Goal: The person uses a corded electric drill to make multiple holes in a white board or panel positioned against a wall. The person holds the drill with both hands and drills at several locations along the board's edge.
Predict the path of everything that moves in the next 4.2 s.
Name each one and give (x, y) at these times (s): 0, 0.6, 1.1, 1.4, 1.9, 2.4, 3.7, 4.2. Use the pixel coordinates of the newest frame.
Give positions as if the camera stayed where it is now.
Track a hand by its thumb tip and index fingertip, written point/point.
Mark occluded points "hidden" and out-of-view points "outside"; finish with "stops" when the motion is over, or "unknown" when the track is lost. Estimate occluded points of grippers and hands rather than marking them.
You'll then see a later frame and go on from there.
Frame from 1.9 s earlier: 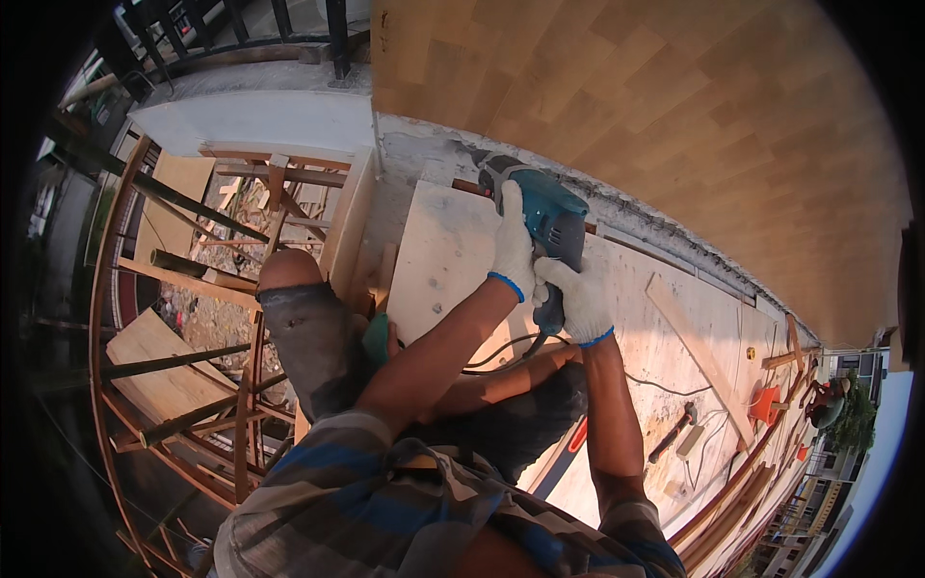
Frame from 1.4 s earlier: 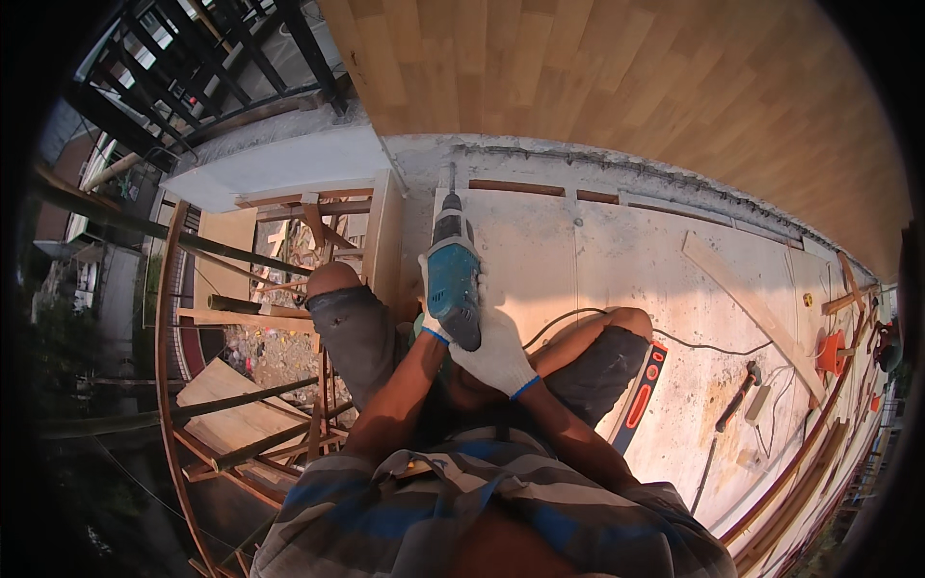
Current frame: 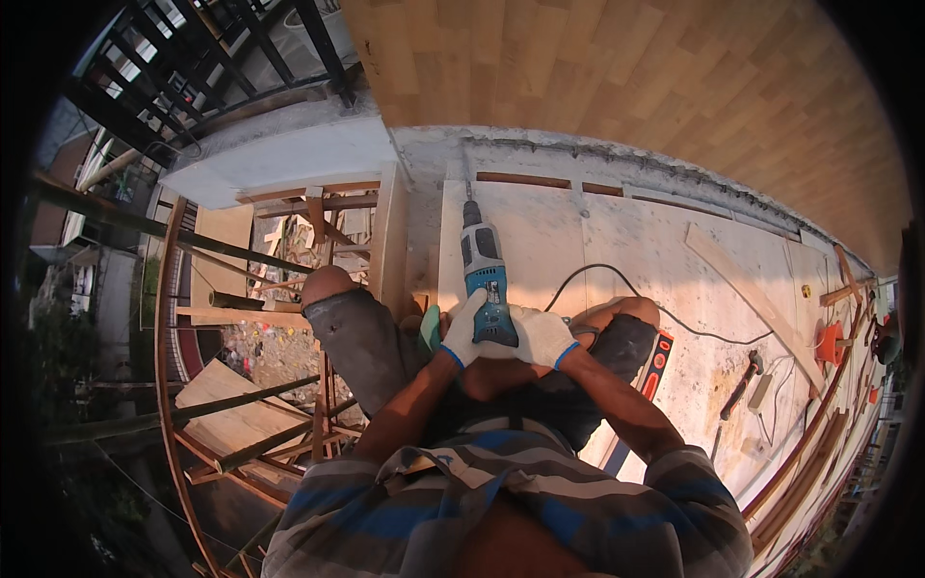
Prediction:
teal corded electric drill: (484, 273) (486, 279) (483, 286) (474, 283) (472, 285) (470, 285) (441, 279) (441, 281)
left hand: (481, 293)/(494, 296) (482, 300)/(495, 301) (480, 311)/(492, 311) (474, 307)/(485, 307) (470, 312)/(480, 308) (468, 313)/(474, 308) (377, 313)/(401, 300) (375, 308)/(402, 298)
right hand: (513, 340)/(509, 315) (524, 345)/(518, 318) (516, 356)/(513, 329) (512, 347)/(509, 324) (505, 352)/(508, 334) (499, 352)/(503, 334) (458, 354)/(466, 339) (457, 352)/(465, 340)

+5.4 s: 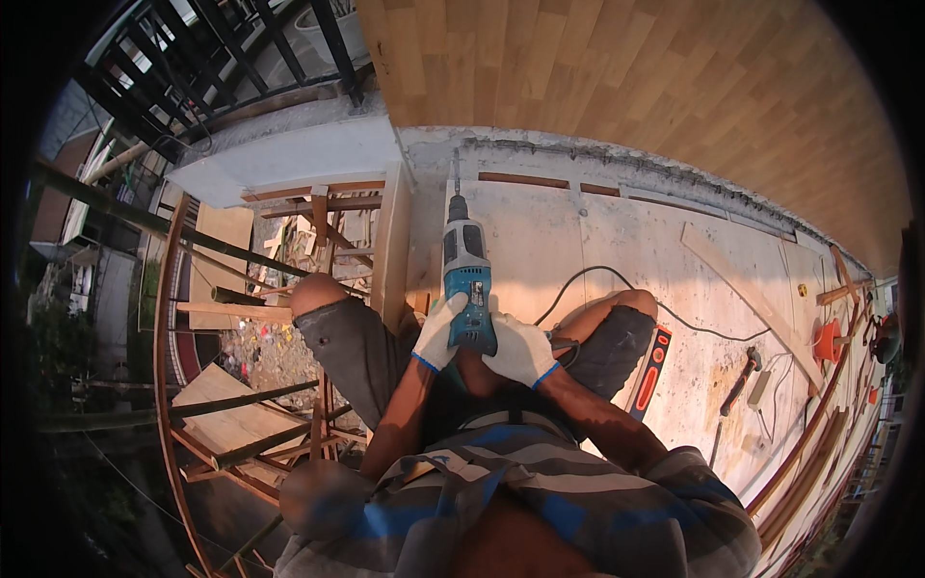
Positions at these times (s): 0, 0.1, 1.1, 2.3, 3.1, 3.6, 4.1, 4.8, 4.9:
teal corded electric drill: (467, 270) (465, 266) (468, 256) (452, 267) (475, 259) (469, 261) (461, 257) (446, 240) (460, 251)
left hand: (460, 296)/(474, 289) (460, 293)/(476, 285) (463, 276)/(476, 277) (446, 288)/(455, 283) (475, 281)/(484, 278) (468, 285)/(473, 276) (457, 273)/(464, 272) (438, 243)/(449, 248) (453, 256)/(463, 261)
right hand: (488, 346)/(495, 327) (486, 341)/(493, 325) (471, 332)/(478, 313) (463, 341)/(473, 328) (479, 332)/(488, 318) (473, 334)/(488, 317) (470, 324)/(483, 314) (454, 314)/(461, 302) (465, 321)/(473, 312)

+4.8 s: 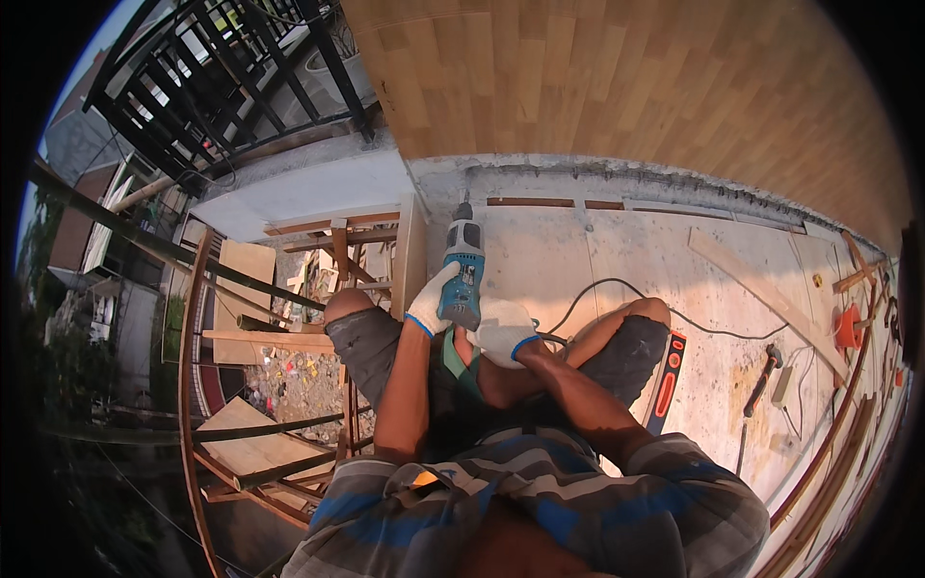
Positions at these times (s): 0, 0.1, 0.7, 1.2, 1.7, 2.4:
teal corded electric drill: (462, 262) (476, 271) (493, 289) (500, 289) (503, 291) (449, 293)
left hand: (456, 265)/(467, 269) (470, 277)/(480, 281) (486, 301)/(497, 302) (497, 310)/(508, 314) (501, 312)/(505, 314) (383, 325)/(404, 319)
right hand: (473, 330)/(480, 319) (483, 336)/(491, 328) (496, 352)/(510, 339) (516, 355)/(520, 337) (536, 352)/(536, 333) (456, 367)/(468, 348)

